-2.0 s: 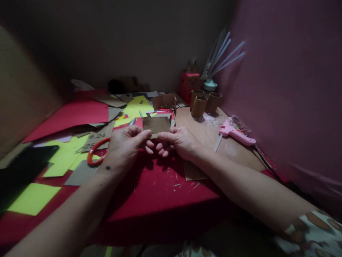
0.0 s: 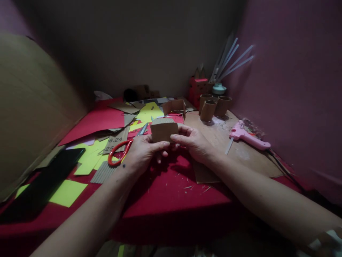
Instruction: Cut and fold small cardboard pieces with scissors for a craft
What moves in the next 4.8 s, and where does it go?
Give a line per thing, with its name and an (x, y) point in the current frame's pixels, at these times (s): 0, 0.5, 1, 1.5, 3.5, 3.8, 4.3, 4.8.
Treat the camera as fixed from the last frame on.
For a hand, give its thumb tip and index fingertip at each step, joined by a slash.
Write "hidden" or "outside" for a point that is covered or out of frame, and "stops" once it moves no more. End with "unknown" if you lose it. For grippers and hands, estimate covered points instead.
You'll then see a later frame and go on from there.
corrugated cardboard strip: (164, 128) (179, 111) (181, 117) (183, 119) (170, 111) (165, 115) (168, 114) (169, 114)
left hand: (172, 143)/(170, 143) (174, 148)/(170, 154) (175, 145)/(172, 153) (170, 139)/(171, 153) (164, 126)/(156, 128) (162, 126)/(156, 129) (166, 126)/(161, 129) (165, 128)/(159, 130)
right hand: (171, 136)/(169, 133) (181, 122)/(176, 124) (177, 132)/(176, 128) (179, 131)/(179, 126) (179, 107)/(170, 115) (171, 124)/(172, 116) (174, 127)/(179, 122) (174, 127)/(179, 123)

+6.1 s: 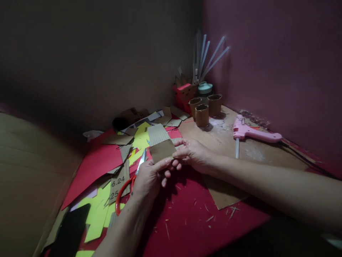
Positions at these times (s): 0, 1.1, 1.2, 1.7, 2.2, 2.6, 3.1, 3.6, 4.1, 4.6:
corrugated cardboard strip: (161, 143) (165, 142) (165, 142) (161, 148) (164, 149) (165, 145) (156, 140) (160, 144) (160, 146) (161, 155)
left hand: (172, 159)/(174, 163) (172, 160)/(170, 167) (172, 160)/(169, 168) (172, 160)/(169, 168) (172, 164)/(171, 170) (172, 165)/(168, 172) (164, 157)/(161, 161) (165, 159)/(163, 156) (163, 160)/(163, 150) (162, 163)/(161, 152)
right hand: (172, 155)/(173, 146) (168, 160)/(173, 161) (168, 160)/(173, 161) (170, 155)/(174, 163) (168, 163)/(174, 164) (170, 157)/(167, 154) (167, 156)/(163, 153) (170, 160)/(163, 155) (171, 160)/(161, 148) (169, 162)/(162, 156)

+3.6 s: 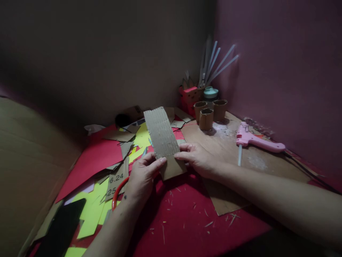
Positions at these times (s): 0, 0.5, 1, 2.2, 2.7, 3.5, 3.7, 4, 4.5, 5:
corrugated cardboard strip: (164, 143) (164, 145) (164, 154) (173, 188) (173, 183) (174, 186) (173, 185) (174, 184) stops
left hand: (168, 158)/(166, 155) (166, 160)/(166, 150) (165, 162)/(165, 151) (157, 159)/(144, 141) (159, 157)/(150, 143) (159, 158)/(150, 142) (157, 159)/(152, 143) (155, 160)/(151, 143) (159, 158)/(155, 145) (163, 160)/(158, 146)
right hand: (173, 160)/(166, 154) (175, 160)/(165, 147) (173, 162)/(166, 155) (172, 148)/(178, 157) (181, 161)/(185, 161) (177, 161)/(174, 143) (178, 161)/(174, 143) (179, 161)/(174, 143) (178, 160)/(173, 142) (177, 158)/(175, 147)

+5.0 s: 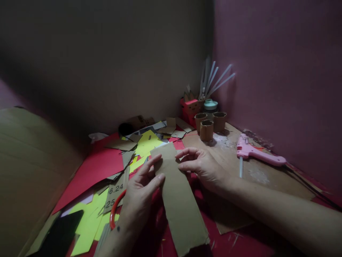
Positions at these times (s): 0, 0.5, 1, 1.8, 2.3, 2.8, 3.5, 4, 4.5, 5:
corrugated cardboard strip: (178, 198) (177, 199) (175, 205) (175, 202) (176, 202) (175, 205) (176, 207) (175, 202) (174, 200) (173, 198)
left hand: (165, 172)/(161, 157) (163, 170)/(157, 157) (169, 177)/(164, 160) (172, 177)/(171, 167) (173, 177)/(170, 166) (172, 176)/(170, 169) (173, 177)/(172, 171) (168, 175)/(162, 167) stops
right hand: (178, 170)/(177, 159) (178, 171)/(176, 157) (177, 178)/(170, 160) (176, 177)/(173, 162) (175, 176)/(173, 166) (173, 177)/(171, 167) (173, 176)/(173, 171) (176, 173)/(175, 168) (176, 172)/(173, 166) (176, 170)/(176, 166)

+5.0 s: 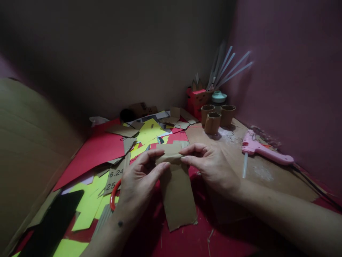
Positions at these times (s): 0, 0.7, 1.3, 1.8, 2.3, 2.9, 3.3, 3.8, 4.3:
corrugated cardboard strip: (176, 186) (177, 185) (177, 184) (179, 185) (188, 188) (188, 179) (189, 186) (186, 192) (172, 189)
left hand: (170, 162)/(165, 153) (167, 162)/(167, 159) (167, 163)/(174, 160) (165, 157)/(170, 157) (176, 153)/(175, 148) (179, 150)/(181, 151) (182, 150)/(184, 155) (184, 146)/(180, 150) (172, 148)/(173, 152)
right hand: (181, 159)/(181, 155) (181, 157)/(180, 155) (181, 157)/(180, 155) (182, 152)/(180, 156) (184, 149)/(186, 155) (188, 147)/(192, 156) (189, 148)/(192, 159) (189, 144)/(194, 153) (184, 176)/(170, 151)

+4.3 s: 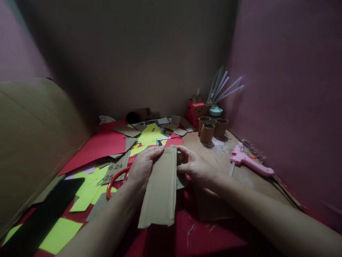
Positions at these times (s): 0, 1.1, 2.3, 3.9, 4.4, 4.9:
corrugated cardboard strip: (162, 182) (177, 142) (185, 133) (177, 152) (185, 176) (181, 183)
left hand: (167, 148)/(167, 151) (172, 147)/(173, 156) (179, 162)/(178, 157) (181, 161)/(180, 154) (174, 162)/(176, 157) (178, 158)/(172, 150)
right hand: (174, 173)/(165, 150) (178, 152)/(172, 153) (187, 148)/(183, 146) (178, 160)/(179, 156) (183, 161)/(185, 158) (180, 157)/(177, 155)

